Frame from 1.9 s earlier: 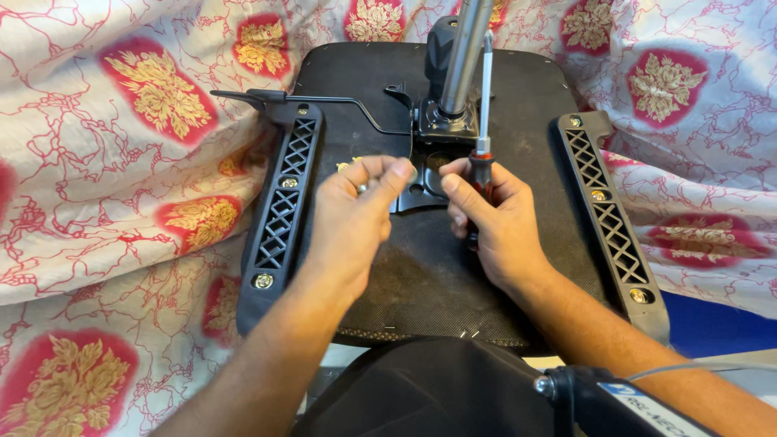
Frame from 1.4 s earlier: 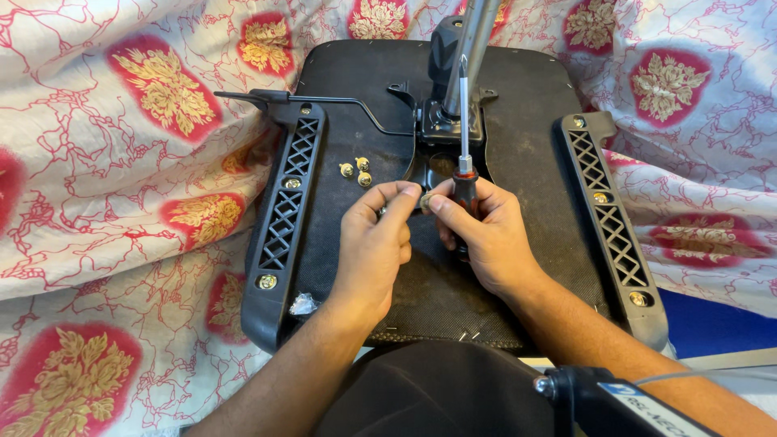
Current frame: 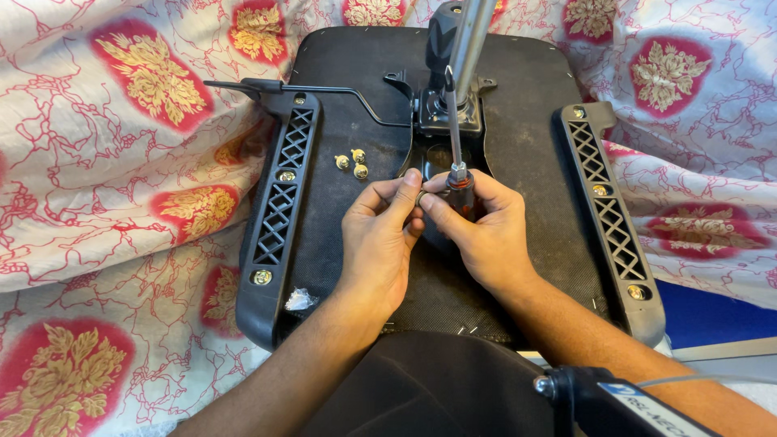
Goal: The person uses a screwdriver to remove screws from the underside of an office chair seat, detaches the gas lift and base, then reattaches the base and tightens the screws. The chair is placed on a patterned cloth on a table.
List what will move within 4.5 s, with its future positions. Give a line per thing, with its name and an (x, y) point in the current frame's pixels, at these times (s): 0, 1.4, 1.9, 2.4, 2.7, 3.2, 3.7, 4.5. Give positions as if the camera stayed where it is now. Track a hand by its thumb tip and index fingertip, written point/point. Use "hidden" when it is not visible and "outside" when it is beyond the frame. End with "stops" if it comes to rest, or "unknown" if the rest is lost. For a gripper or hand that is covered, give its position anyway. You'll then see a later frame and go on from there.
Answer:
red and black screwdriver: (459, 180) (464, 176) (458, 179) (473, 171) (463, 170) (462, 171) (458, 170) (468, 166)
left hand: (409, 178)/(413, 187) (400, 177)/(418, 185) (404, 180)/(421, 184) (412, 184)/(414, 185) (415, 183)/(421, 174) (371, 179)/(370, 139) (364, 172)/(358, 160) (347, 165)/(357, 171)

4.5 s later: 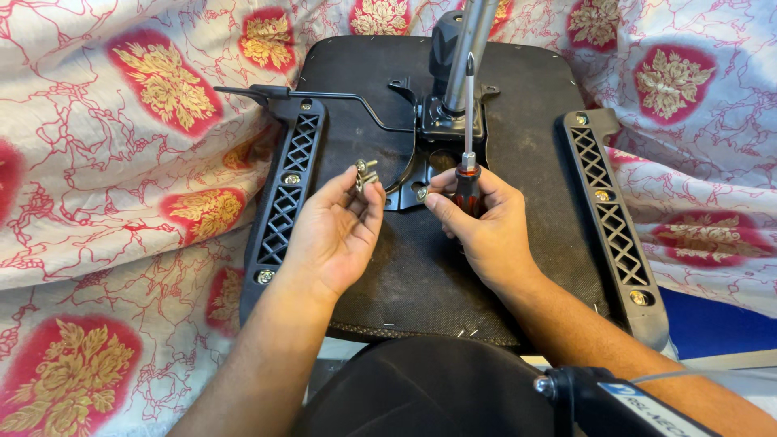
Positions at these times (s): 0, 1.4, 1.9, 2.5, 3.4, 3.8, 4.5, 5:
red and black screwdriver: (469, 170) (470, 175) (467, 167) (477, 170) (455, 255) (418, 434) outside outside
bunch of brass screws: (364, 176) (386, 224) (377, 231) (365, 265) (290, 398) outside (200, 378) hidden
left hand: (350, 170)/(360, 176) (372, 189)/(391, 203) (365, 191)/(384, 219) (355, 226)/(373, 257) (285, 374)/(299, 377) (283, 417)/(290, 415) (194, 357)/(201, 351) (194, 287)/(200, 284)
right hand: (430, 200)/(434, 187) (440, 191)/(440, 179) (442, 185)/(441, 173) (452, 188)/(449, 179) (429, 280)/(420, 264) outside/(385, 434) outside outside

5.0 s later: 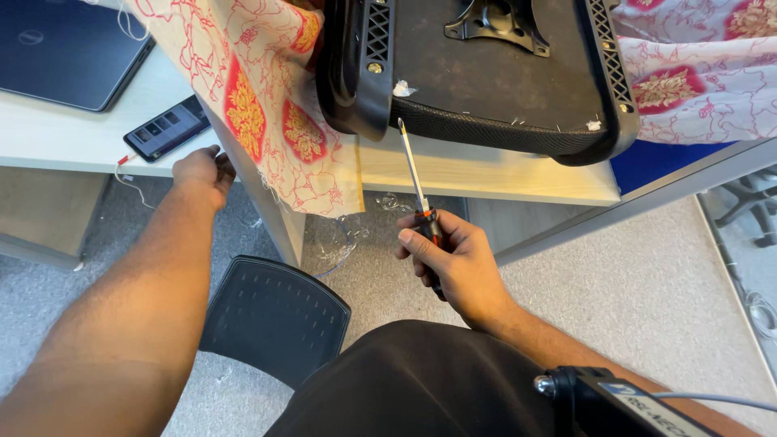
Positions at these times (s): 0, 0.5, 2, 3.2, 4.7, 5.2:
red and black screwdriver: (426, 216) (418, 207) (425, 214) (528, 196) (491, 7) outside
wheeled chair base with gas lift and mounting plate: (498, 22) (498, 22) (498, 22) (498, 22) (498, 22) outside
left hand: (215, 149)/(220, 148) (237, 134)/(243, 137) (221, 135)/(210, 131) (349, 292)/(346, 295) (498, 11)/(507, 27) outside/(499, 20)
right hand: (406, 235)/(400, 229) (398, 226)/(394, 223) (404, 230)/(402, 226) (541, 212)/(510, 193) (555, 38)/outside outside

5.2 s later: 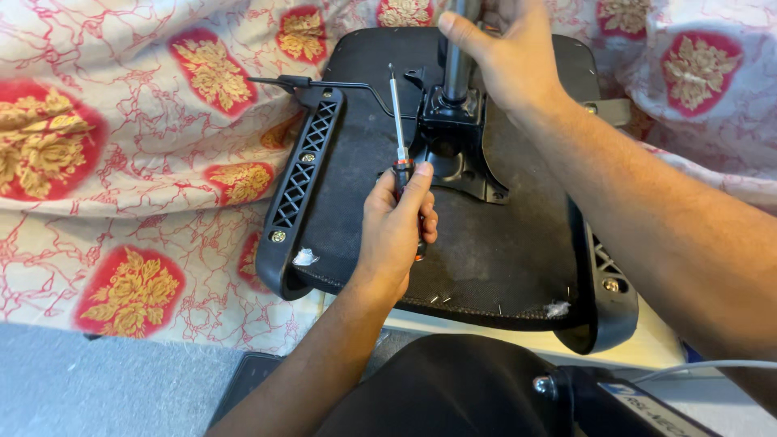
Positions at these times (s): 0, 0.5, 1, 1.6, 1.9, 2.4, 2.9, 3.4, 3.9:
red and black screwdriver: (403, 165) (377, 180) (356, 187) (307, 252) (263, 283) (203, 387) outside outside outside
wheeled chair base with gas lift and mounting plate: (454, 97) (453, 89) (459, 102) (449, 131) (455, 170) (455, 310) outside outside outside
left hand: (423, 167)/(422, 188) (405, 173)/(407, 186) (383, 185)/(391, 189) (330, 244)/(344, 235) (282, 283)/(302, 256) (128, 348)/(224, 303) (352, 367)/(366, 342) outside outside
right hand: (451, 29)/outside outside outside outside (455, 26)/(469, 26) (437, 190)/(464, 185) (404, 352)/(423, 337) outside/(428, 434) outside

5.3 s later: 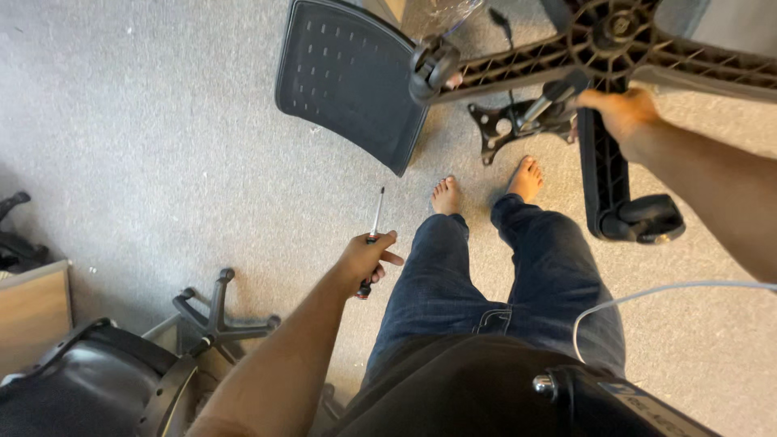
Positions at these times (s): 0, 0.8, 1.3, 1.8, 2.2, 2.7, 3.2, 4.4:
red and black screwdriver: (371, 240) (364, 239) (421, 155) outside hidden hidden hidden hidden
wheeled chair base with gas lift and mounting plate: (595, 61) (587, 85) outside stops
left hand: (393, 234)/(392, 246) (381, 231)/(378, 246) (432, 146)/(438, 160) outside unknown
right hand: (573, 104)/(580, 111) (563, 47)/(590, 27) (553, 135)/(553, 127) outside unknown

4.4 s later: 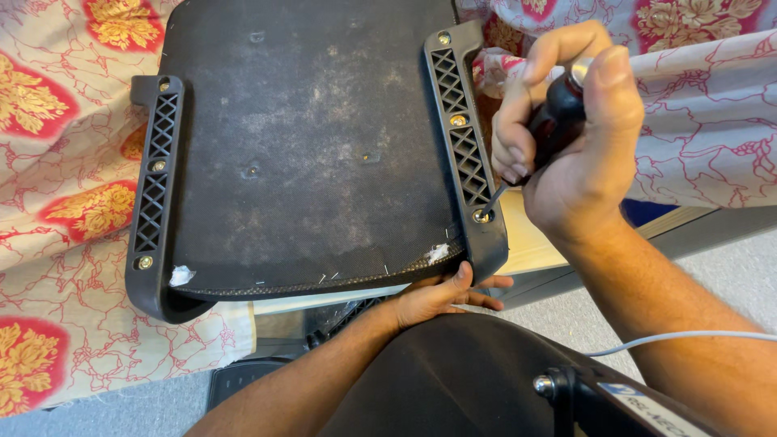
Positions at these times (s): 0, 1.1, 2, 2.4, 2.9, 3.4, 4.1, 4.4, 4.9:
red and black screwdriver: (537, 148) (539, 135) (519, 130) (526, 141) (541, 136) (517, 147) (534, 160) (532, 152) (540, 158)
left hand: (466, 263)/(498, 260) (466, 259)/(491, 264) (468, 260)/(492, 268) (468, 263)/(493, 271) (472, 261)/(488, 268) (473, 203)/(480, 169) (506, 194)/(523, 164) (507, 187)/(520, 156) (505, 194)/(513, 169)
right hand: (624, 66)/(543, 114) (620, 30)/(554, 101) (627, 17)/(540, 103) (566, 62)/(525, 85) (525, 49)/(545, 104) (480, 99)/(511, 117) (604, 30)/(556, 129) (612, 67)/(556, 123) (689, 36)/(583, 148)

